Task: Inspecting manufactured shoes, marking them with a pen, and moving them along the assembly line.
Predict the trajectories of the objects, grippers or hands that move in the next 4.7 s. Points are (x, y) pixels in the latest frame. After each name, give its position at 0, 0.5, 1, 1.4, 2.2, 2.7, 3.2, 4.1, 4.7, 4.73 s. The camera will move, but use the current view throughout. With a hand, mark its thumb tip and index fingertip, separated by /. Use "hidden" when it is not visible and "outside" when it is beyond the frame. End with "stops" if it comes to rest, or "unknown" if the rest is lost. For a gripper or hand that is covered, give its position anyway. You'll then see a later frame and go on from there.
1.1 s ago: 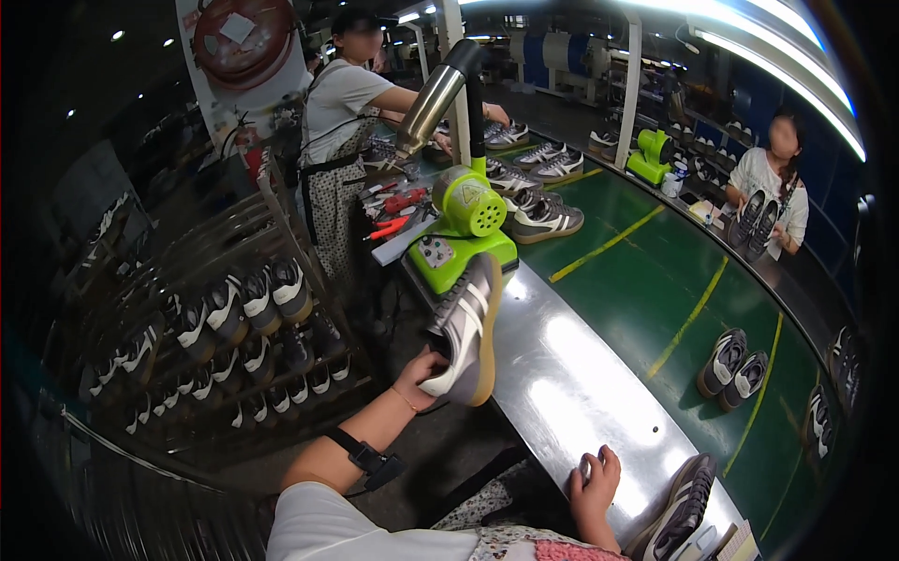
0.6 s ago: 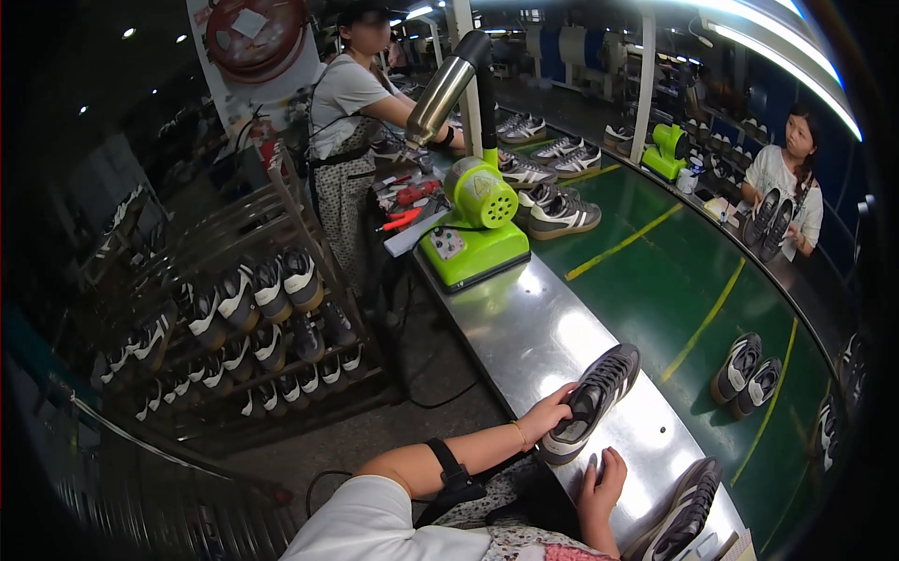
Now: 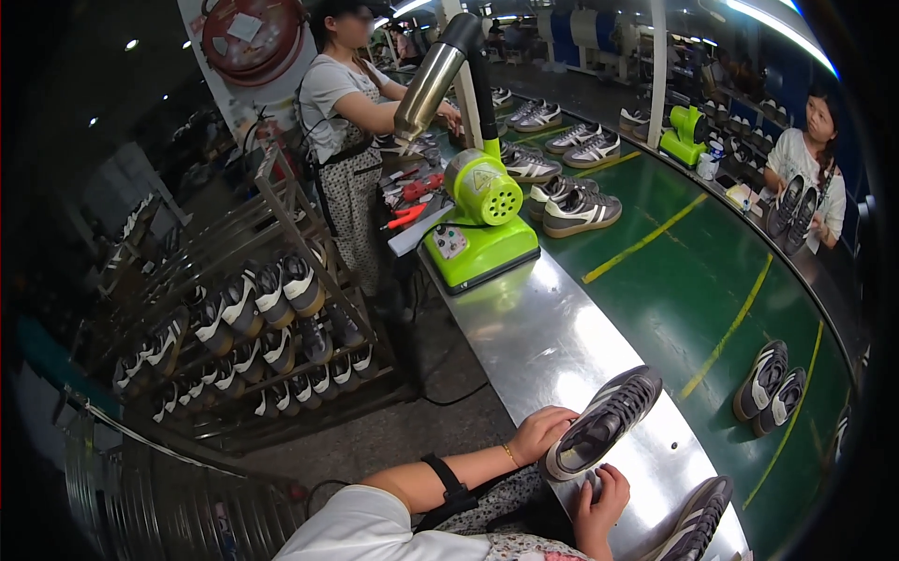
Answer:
grey sneaker with white stripes and gum sole: (604, 422) (603, 420) (603, 417) (607, 418) (642, 454) (636, 452) (643, 441) (609, 417) (480, 327) (471, 319)
pair of grey striped sneakers: (770, 388) (770, 388) (770, 388) (770, 388) (770, 388) (770, 388) (770, 388) (770, 388) (781, 414) (779, 411)
left hand: (566, 422)/(575, 414) (568, 421)/(575, 414) (573, 415)/(577, 409) (579, 429)/(595, 395) (598, 471)/(614, 452) (608, 467)/(589, 480) (612, 457)/(614, 463) (573, 412)/(591, 413) (444, 338)/(461, 338) (434, 330)/(450, 330)
right hand: (586, 489)/(598, 475) (586, 486)/(597, 473) (593, 481)/(601, 472) (606, 485)/(606, 478) (652, 487)/(655, 458) (632, 488)/(657, 458) (640, 483)/(661, 451) (686, 481)/(718, 440) (765, 446)/(779, 431) (766, 437)/(780, 423)

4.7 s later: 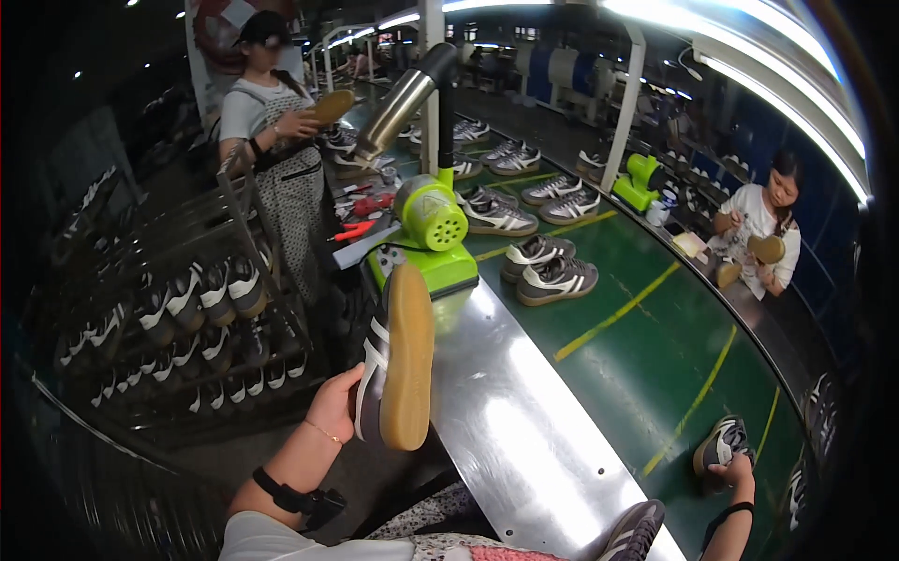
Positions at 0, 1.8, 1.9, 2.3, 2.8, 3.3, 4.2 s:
grey sneaker with white stripes and gum sole: (398, 358) (320, 207) (320, 207) (316, 207) (315, 219) (314, 254) (580, 361)
pair of grey striped sneakers: (722, 449) (601, 431) stops
left hand: (359, 365)/(376, 366) (296, 207)/(305, 207) (295, 207)/(305, 208) (292, 208)/(303, 206) (289, 223)/(304, 219) (278, 279)/(302, 275) (525, 367)/(551, 371)
right hand: (709, 473)/(723, 459) (350, 212)/(350, 218) (351, 212)/(350, 218) (349, 205)/(341, 216) (347, 227)/(345, 232) (344, 325)/(359, 300) (555, 458)/(586, 432)

